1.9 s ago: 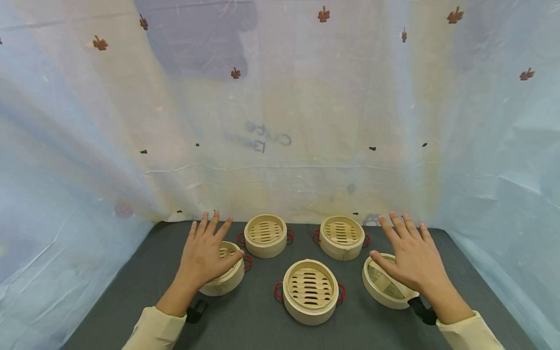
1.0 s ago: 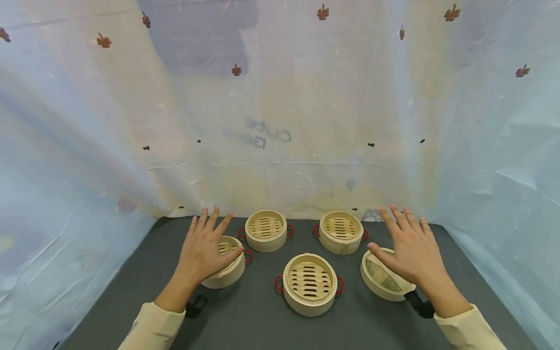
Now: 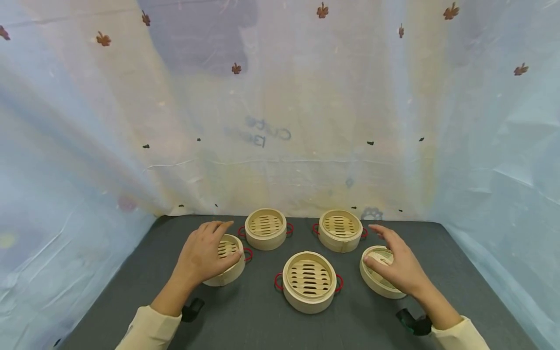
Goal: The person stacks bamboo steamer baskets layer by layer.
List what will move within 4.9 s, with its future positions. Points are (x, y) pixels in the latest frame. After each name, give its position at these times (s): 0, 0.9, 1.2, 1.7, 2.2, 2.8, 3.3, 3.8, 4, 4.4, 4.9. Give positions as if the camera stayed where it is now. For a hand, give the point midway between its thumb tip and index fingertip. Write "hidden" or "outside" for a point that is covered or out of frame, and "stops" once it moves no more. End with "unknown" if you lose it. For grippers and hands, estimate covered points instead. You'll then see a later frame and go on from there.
left hand: (233, 238) (229, 254) (229, 257) (229, 262) stops
right hand: (364, 242) (347, 259) (341, 267) (335, 276) (331, 278) (329, 278) stops

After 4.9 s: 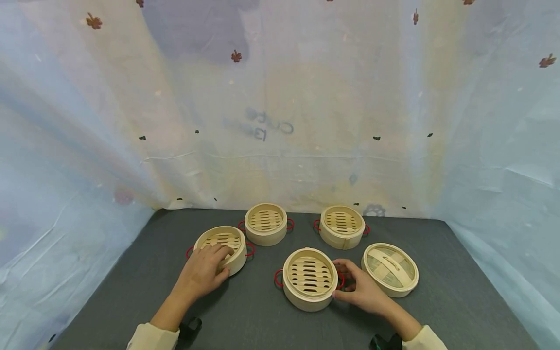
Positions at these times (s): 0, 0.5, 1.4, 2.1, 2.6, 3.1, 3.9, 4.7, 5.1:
bamboo steamer basket with red handles: (221, 250) (224, 249) (240, 247) (263, 242) (274, 246) (282, 248) (300, 256) (307, 261) (309, 263)
left hand: (226, 262) (229, 261) (246, 260) (268, 257) (280, 261) (289, 264) (306, 273) (315, 279) (316, 281)

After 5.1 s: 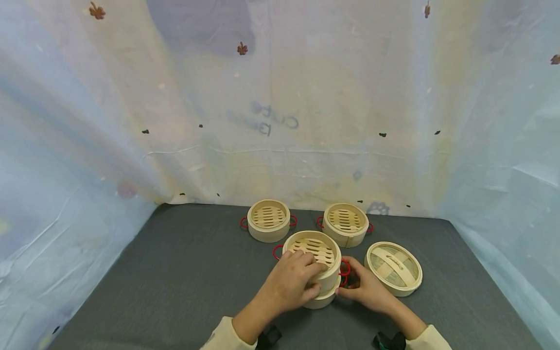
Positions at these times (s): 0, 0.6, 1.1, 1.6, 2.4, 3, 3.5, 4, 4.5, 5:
left hand: (319, 279) (322, 280) (323, 281) (323, 284) (322, 284) (322, 285) (310, 273) (291, 254) (275, 238) (271, 232)
right hand: (331, 275) (331, 274) (331, 274) (331, 274) (332, 275) (331, 275) (334, 269) (333, 264) stops

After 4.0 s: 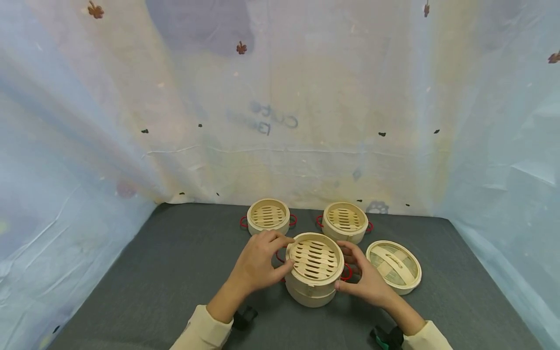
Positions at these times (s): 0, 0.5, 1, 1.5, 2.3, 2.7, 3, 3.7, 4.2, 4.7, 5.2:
left hand: (290, 253) (274, 237) (271, 231) stops

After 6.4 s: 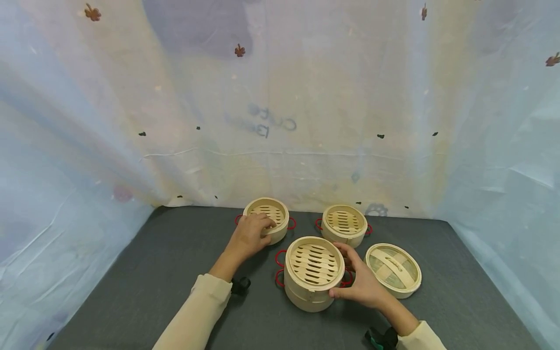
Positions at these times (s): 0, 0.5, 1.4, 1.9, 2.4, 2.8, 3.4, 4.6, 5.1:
bamboo steamer basket with red handles: (266, 221) (268, 218) (275, 217) (277, 214) (288, 221) (294, 229) (303, 239) (312, 248) (313, 251)
left hand: (269, 233) (270, 231) (276, 233) (278, 233) (286, 240) (292, 249) (301, 260) (310, 269) (311, 272)

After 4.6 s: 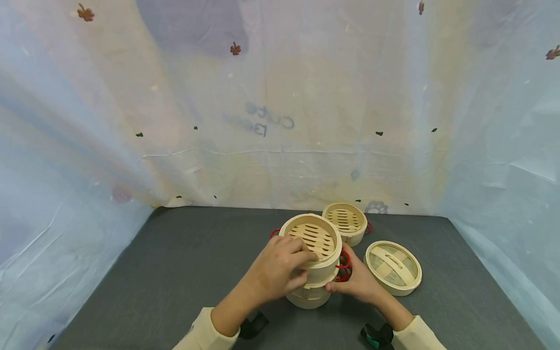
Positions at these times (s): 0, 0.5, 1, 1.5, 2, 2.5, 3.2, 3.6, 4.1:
left hand: (308, 268) (309, 271) (309, 272) (310, 272) (303, 260) (285, 252) (285, 251) (291, 248) (295, 248)

